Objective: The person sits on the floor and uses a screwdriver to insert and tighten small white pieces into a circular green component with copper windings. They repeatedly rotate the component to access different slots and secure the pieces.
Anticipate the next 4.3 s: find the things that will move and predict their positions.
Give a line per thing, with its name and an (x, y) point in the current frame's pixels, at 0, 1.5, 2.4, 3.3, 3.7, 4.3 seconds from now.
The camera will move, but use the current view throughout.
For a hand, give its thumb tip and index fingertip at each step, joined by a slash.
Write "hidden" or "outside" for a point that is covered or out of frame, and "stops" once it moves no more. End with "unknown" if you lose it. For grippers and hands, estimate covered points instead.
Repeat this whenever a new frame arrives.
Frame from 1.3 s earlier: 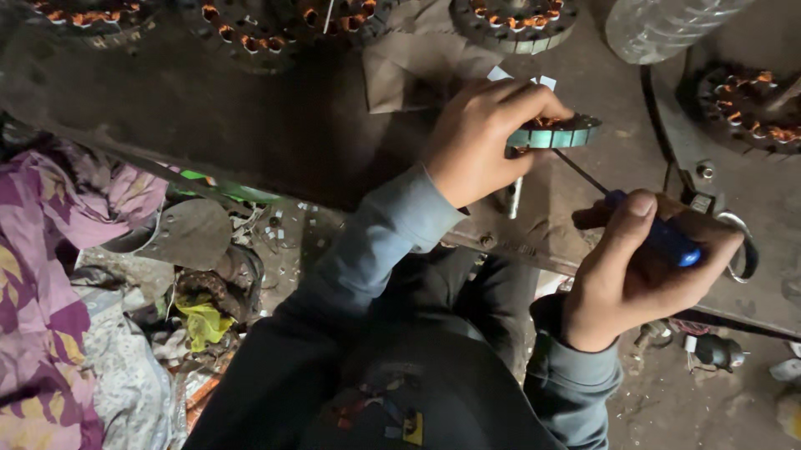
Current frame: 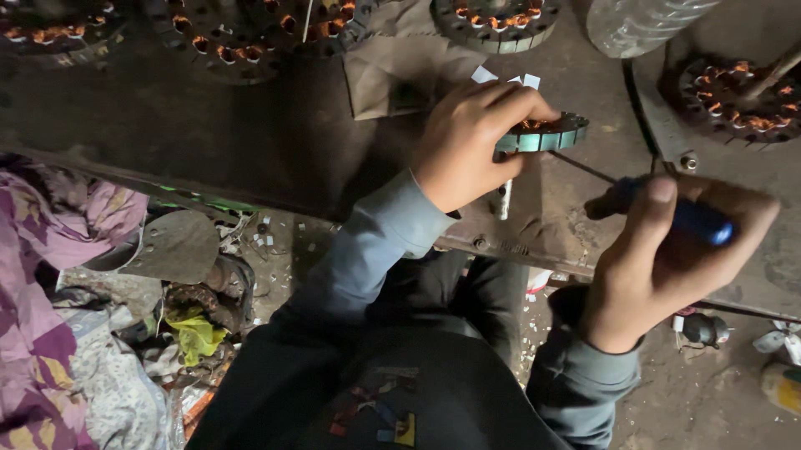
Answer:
green-rimmed stator with copper windings: (541, 135) (588, 141) (549, 132) (539, 139) (521, 140) (509, 145)
blue-handled screwdriver: (641, 198) (630, 252) (657, 227) (640, 238) (663, 172) (510, 231)
left hand: (527, 149)/(544, 117) (578, 159)/(598, 124) (556, 150)/(565, 115) (542, 156)/(553, 121) (533, 158)/(529, 123) (509, 165)/(515, 129)
right hand: (662, 180)/(678, 194) (601, 221)/(644, 203) (637, 188)/(668, 221) (627, 194)/(667, 226) (640, 150)/(694, 144) (484, 213)/(514, 182)

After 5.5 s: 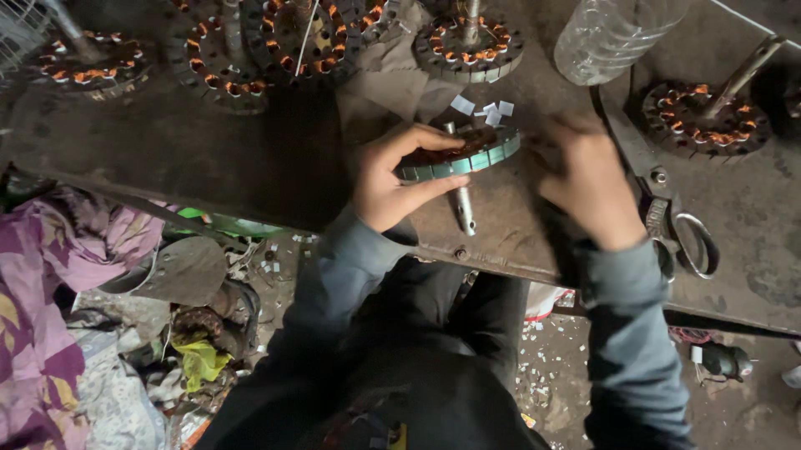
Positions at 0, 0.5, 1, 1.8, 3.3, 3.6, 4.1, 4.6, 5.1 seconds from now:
small white insulation piece: hidden hidden hidden (468, 174) hidden hidden (484, 170) hidden hidden
left hand: (464, 177)/(456, 141) (460, 177)/(454, 139) (459, 174)/(452, 137) (452, 181)/(451, 146) (464, 173)/(466, 142) (468, 172)/(468, 141) (467, 173)/(469, 144) (473, 182)/(474, 149) (473, 175)/(466, 135)
right hand: (540, 162)/(530, 131) (525, 176)/(523, 153) (529, 161)/(527, 131) (485, 194)/(489, 185) (481, 208)/(477, 176) (480, 198)/(478, 175) (495, 197)/(487, 175) (486, 201)/(493, 175) (459, 182)/(487, 131)

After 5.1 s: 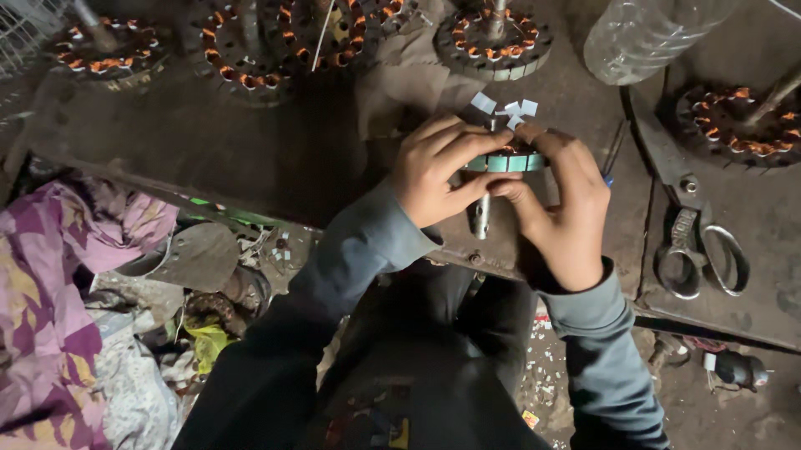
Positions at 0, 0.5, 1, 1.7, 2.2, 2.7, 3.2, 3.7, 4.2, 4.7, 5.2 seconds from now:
green-rimmed stator with copper windings: (506, 157) (493, 164) (505, 162) (506, 157) (512, 159) (510, 157) (511, 159) (506, 163) (514, 157) (522, 176) (515, 178)
blue-handled screwdriver: (609, 172) (609, 172) (581, 200) (540, 240) (519, 207) (521, 193) (516, 189) (520, 191) (524, 192) (574, 293) (589, 281)
left hand: (505, 175)/(502, 133) (490, 181)/(497, 139) (506, 202)/(499, 138) (515, 195)/(507, 139) (514, 189)/(512, 139) (511, 178)/(512, 138) (512, 181)/(513, 140) (509, 181)/(511, 143) (502, 175)/(511, 139) (490, 199)/(522, 177) (494, 200)/(527, 176)
right hand: (490, 181)/(525, 131) (496, 181)/(524, 137) (600, 178)/(642, 172) (543, 246)/(537, 229) (519, 214)/(511, 211) (514, 232)/(537, 188) (520, 201)/(494, 226) (515, 192)/(504, 220) (522, 197)/(513, 214) (556, 298)/(535, 309) (568, 301)/(587, 266)

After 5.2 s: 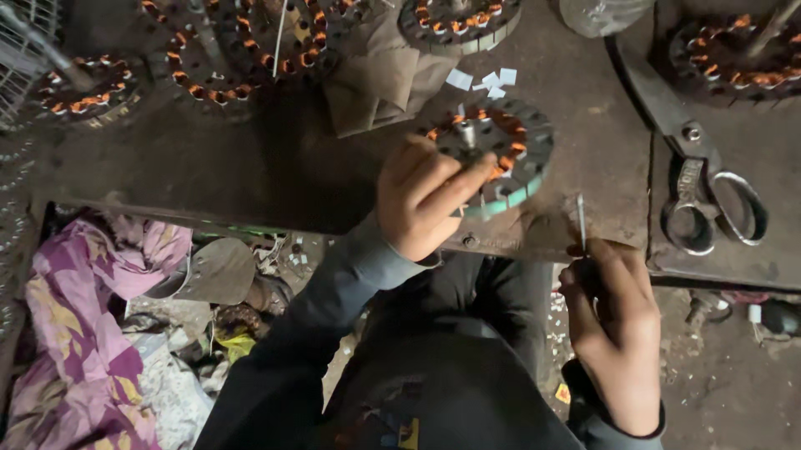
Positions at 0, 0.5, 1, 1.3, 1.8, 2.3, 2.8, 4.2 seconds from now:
green-rimmed stator with copper windings: (486, 157) (468, 129) (462, 128) (452, 127) (447, 128) (444, 123) (448, 128) (457, 135)
blue-handled screwdriver: (584, 252) (549, 232) (548, 181) (529, 170) (521, 149) (617, 132) (560, 134) (520, 205)
left hand: (470, 183)/(494, 154) (452, 146)/(466, 114) (470, 153)/(466, 109) (464, 154)/(456, 106) (467, 147)/(452, 113) (464, 139)/(444, 110) (466, 143)/(447, 112) (475, 150)/(454, 115)
right hand: (567, 276)/(582, 237) (548, 268)/(563, 214) (552, 188)/(592, 191) (534, 174)/(568, 178) (532, 145)/(558, 144) (632, 133)/(660, 132) (577, 125)/(608, 130) (511, 202)/(549, 209)

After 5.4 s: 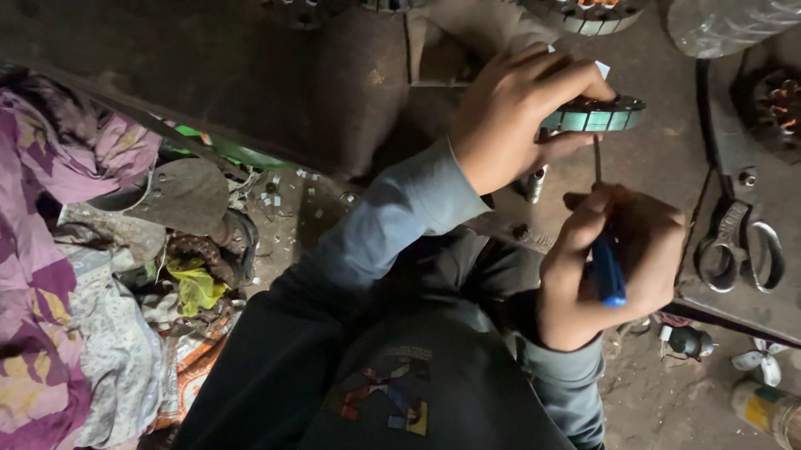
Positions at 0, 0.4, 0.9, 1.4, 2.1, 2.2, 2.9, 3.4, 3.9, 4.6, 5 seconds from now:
green-rimmed stator with copper windings: (592, 115) (590, 120) (589, 106) (592, 105) (586, 110) (590, 108) (581, 110) (567, 105) (568, 102) (560, 97) (560, 98)
blue-handled screwdriver: (602, 225) (631, 219) (693, 198) (659, 207) (716, 170) (700, 188) (686, 127) (672, 126) stops
small white insulation piece: (614, 132) (614, 132) (614, 132) (614, 132) (614, 132) (614, 132) (614, 132) hidden hidden (581, 120) (579, 128)
left hand: (586, 136)/(599, 90) (583, 135)/(603, 95) (592, 131)/(595, 88) (572, 123)/(597, 89) (591, 134)/(590, 94) (593, 131)/(590, 92) (581, 134)/(580, 94) (576, 133)/(571, 95) (571, 131)/(569, 87) (550, 127)/(552, 86) (551, 129)/(561, 89)
right hand: (612, 194)/(613, 204) (629, 183)/(633, 199) (684, 165)/(682, 168) (648, 160)/(630, 171) (712, 133)/(678, 157) (695, 145)/(662, 164) (651, 127)/(700, 112) (605, 228)/(607, 202) (603, 292)/(599, 254) (605, 149)/(612, 139) (598, 156)/(604, 138)

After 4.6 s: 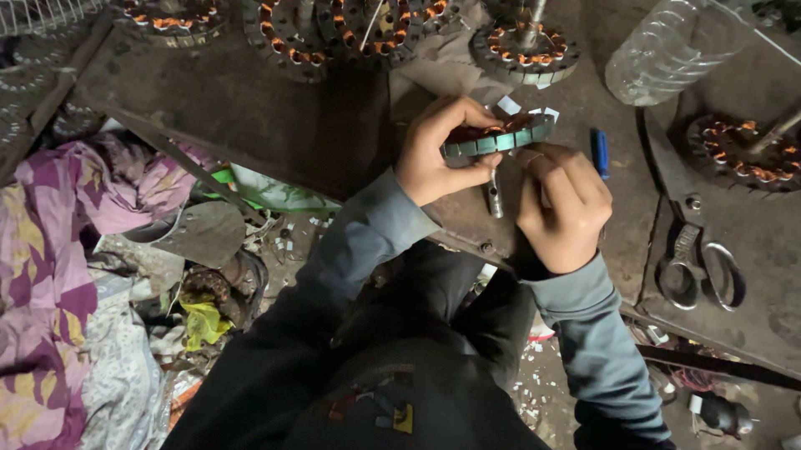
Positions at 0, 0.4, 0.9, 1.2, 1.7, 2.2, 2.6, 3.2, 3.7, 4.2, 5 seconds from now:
green-rimmed stator with copper windings: (497, 136) (497, 137) (502, 137) (503, 136) (503, 137) (498, 142) (509, 142) (507, 166) (510, 167) (512, 161) (519, 160)
blue-handled screwdriver: (602, 169) (602, 169) (602, 169) (602, 169) (602, 169) (602, 169) (602, 169) (602, 169) (602, 169) (597, 184) (692, 208)
left hand: (493, 159)/(489, 128) (494, 161)/(495, 130) (496, 160)/(499, 130) (497, 162)/(502, 129) (498, 162)/(499, 130) (496, 169)/(497, 128) (503, 167)/(503, 125) (501, 191)/(506, 138) (504, 190)/(508, 137) (499, 173)/(504, 137) (498, 158)/(519, 139)
right hand: (533, 172)/(533, 161) (528, 176)/(527, 160) (511, 175)/(510, 157) (508, 179)/(514, 158) (519, 187)/(514, 158) (526, 177)/(533, 155) (503, 171)/(540, 110) (510, 171)/(531, 142) (507, 170)/(536, 142) (595, 155)/(626, 153) (673, 201)/(731, 177)

